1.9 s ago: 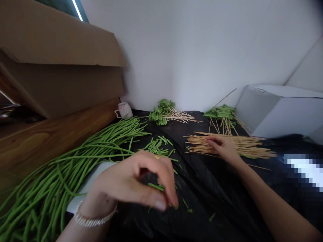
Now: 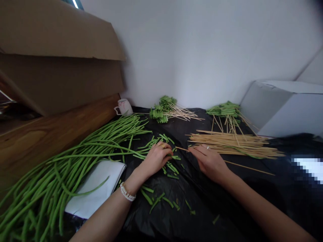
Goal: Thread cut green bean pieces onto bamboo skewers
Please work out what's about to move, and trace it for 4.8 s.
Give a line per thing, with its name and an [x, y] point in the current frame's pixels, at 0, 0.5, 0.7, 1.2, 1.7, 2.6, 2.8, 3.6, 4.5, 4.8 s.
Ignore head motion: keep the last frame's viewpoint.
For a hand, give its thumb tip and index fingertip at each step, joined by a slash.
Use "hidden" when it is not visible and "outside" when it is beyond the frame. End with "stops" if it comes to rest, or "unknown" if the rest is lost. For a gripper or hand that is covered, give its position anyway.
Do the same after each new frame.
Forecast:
bamboo skewer: [207, 157] [203, 157] [192, 153] [177, 155] [184, 142] [193, 140] [193, 147] [194, 154] [191, 151] [191, 151]
cut green bean piece: [171, 152] [168, 145] [169, 145] [168, 146] [159, 139] [151, 133] [169, 143] [170, 146] [168, 142] [168, 142]
left hand: [172, 157]/[174, 157] [169, 143]/[171, 141] [169, 144]/[171, 142] [168, 145]/[171, 144] [160, 138]/[161, 137] [153, 133]/[154, 131] [168, 143]/[170, 142] [173, 147]/[174, 146] [169, 145]/[170, 141] [170, 145]/[170, 141]
right hand: [197, 156]/[188, 149] [197, 156]/[188, 148] [199, 154]/[190, 150] [187, 172]/[177, 167] [192, 164]/[184, 152] [211, 148]/[208, 148] [203, 150]/[196, 147] [196, 156]/[187, 149] [199, 155]/[189, 147] [200, 155]/[189, 147]

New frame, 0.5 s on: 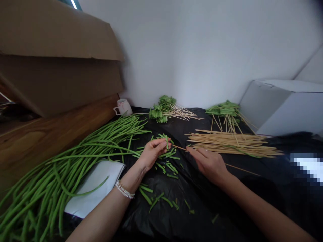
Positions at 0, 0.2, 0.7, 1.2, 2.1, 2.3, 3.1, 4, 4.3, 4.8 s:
bamboo skewer: [203, 157] [192, 153] [176, 154] [183, 142] [193, 140] [192, 146] [194, 153] stops
cut green bean piece: [167, 145] [168, 144] [167, 145] [158, 138] [151, 133] [168, 142] [170, 146] [167, 141] stops
left hand: [169, 143]/[171, 140] [169, 144]/[171, 141] [168, 144]/[170, 144] [159, 138]/[161, 136] [153, 133]/[153, 131] [168, 143]/[169, 141] [172, 146]/[173, 145] [168, 145]/[169, 140] stops
right hand: [196, 155]/[187, 148] [199, 153]/[190, 150] [187, 172]/[176, 166] [192, 163]/[184, 151] [210, 147]/[208, 147] [202, 150]/[195, 146] [196, 155]/[187, 149] [198, 154]/[189, 146] [199, 154]/[189, 147] [197, 157]/[188, 149]

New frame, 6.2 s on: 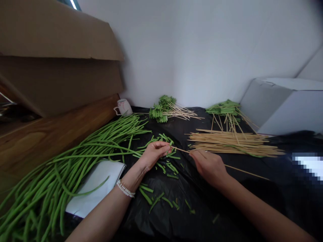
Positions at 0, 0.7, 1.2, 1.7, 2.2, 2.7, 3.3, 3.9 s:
cut green bean piece: hidden [165, 152] [165, 142] [166, 142] [165, 140] [167, 141] stops
left hand: [171, 147]/[170, 146] [166, 153]/[166, 152] [166, 143]/[167, 142] [167, 144]/[168, 143] [166, 143]/[165, 141] [167, 145]/[165, 142] [168, 146]/[165, 144] [169, 146]/[170, 146]
right hand: [193, 155]/[191, 156] [195, 152]/[192, 149] [195, 154]/[190, 150] stops

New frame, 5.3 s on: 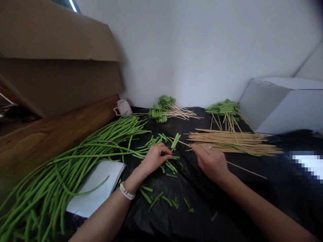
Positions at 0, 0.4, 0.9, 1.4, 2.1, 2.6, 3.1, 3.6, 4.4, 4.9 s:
bamboo skewer: [193, 147] [193, 148] [191, 149] [191, 151] [191, 153] [189, 153] [193, 147] [192, 148] [191, 151] [191, 153]
cut green bean piece: [177, 141] [176, 142] [175, 143] [174, 145] [173, 147] [172, 148] [177, 141] [177, 142] [174, 145] [174, 147]
cut green bean piece: [175, 141] [174, 141] [173, 143] [172, 144] [172, 146] [171, 147] [175, 140] [175, 141] [172, 144] [172, 146]
cut green bean piece: [173, 157] [172, 156] [164, 142] [166, 142] [167, 143] [168, 144] [172, 139] [172, 140] [170, 143] [169, 144]
cut green bean piece: hidden hidden hidden hidden hidden hidden [174, 157] [158, 142] [165, 143] [166, 143]
left hand: [174, 157]/[174, 156] [174, 155]/[176, 157] [166, 143]/[165, 140] [166, 144]/[165, 140] [167, 146]/[166, 143] [169, 148]/[167, 145] [174, 158]/[175, 156] [164, 142]/[164, 142] [166, 142]/[167, 143] [167, 144]/[167, 144]
right hand: [198, 151]/[192, 146] [196, 151]/[191, 146] [195, 153]/[189, 148] [194, 154]/[188, 149] [195, 155]/[188, 151] [193, 156]/[186, 151] [195, 150]/[191, 146] [195, 151]/[191, 147] [194, 153]/[188, 150] [194, 155]/[188, 151]

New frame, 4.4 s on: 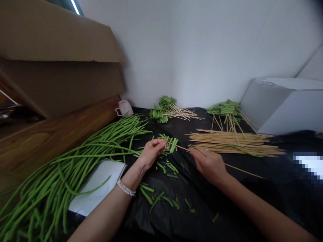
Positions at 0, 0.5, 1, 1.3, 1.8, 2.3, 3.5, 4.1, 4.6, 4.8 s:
cut green bean piece: [171, 143] [170, 144] [170, 146] [170, 146] [171, 147] [176, 138] [172, 144] [171, 144] stops
cut green bean piece: [166, 143] [167, 144] [168, 145] [168, 145] [169, 146] [174, 138] [170, 143] [169, 144] stops
right hand: [195, 154]/[189, 150] [195, 156]/[188, 151] [195, 157]/[188, 152] [194, 158]/[187, 155] [193, 158]/[187, 157] [197, 151]/[193, 147] [193, 154]/[189, 150] [193, 155]/[188, 151] stops

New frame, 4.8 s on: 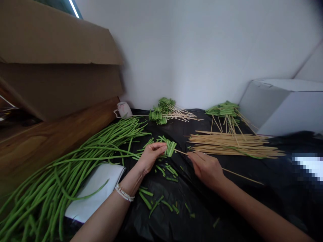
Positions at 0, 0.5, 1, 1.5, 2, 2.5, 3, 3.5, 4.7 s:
left hand: [168, 147]/[167, 145] [168, 145]/[168, 146] [168, 147]/[170, 149] [169, 147]/[171, 150] [169, 148]/[171, 150] [168, 146]/[169, 146] [171, 149]/[172, 145] [174, 151]/[173, 152] [173, 150]/[174, 149]

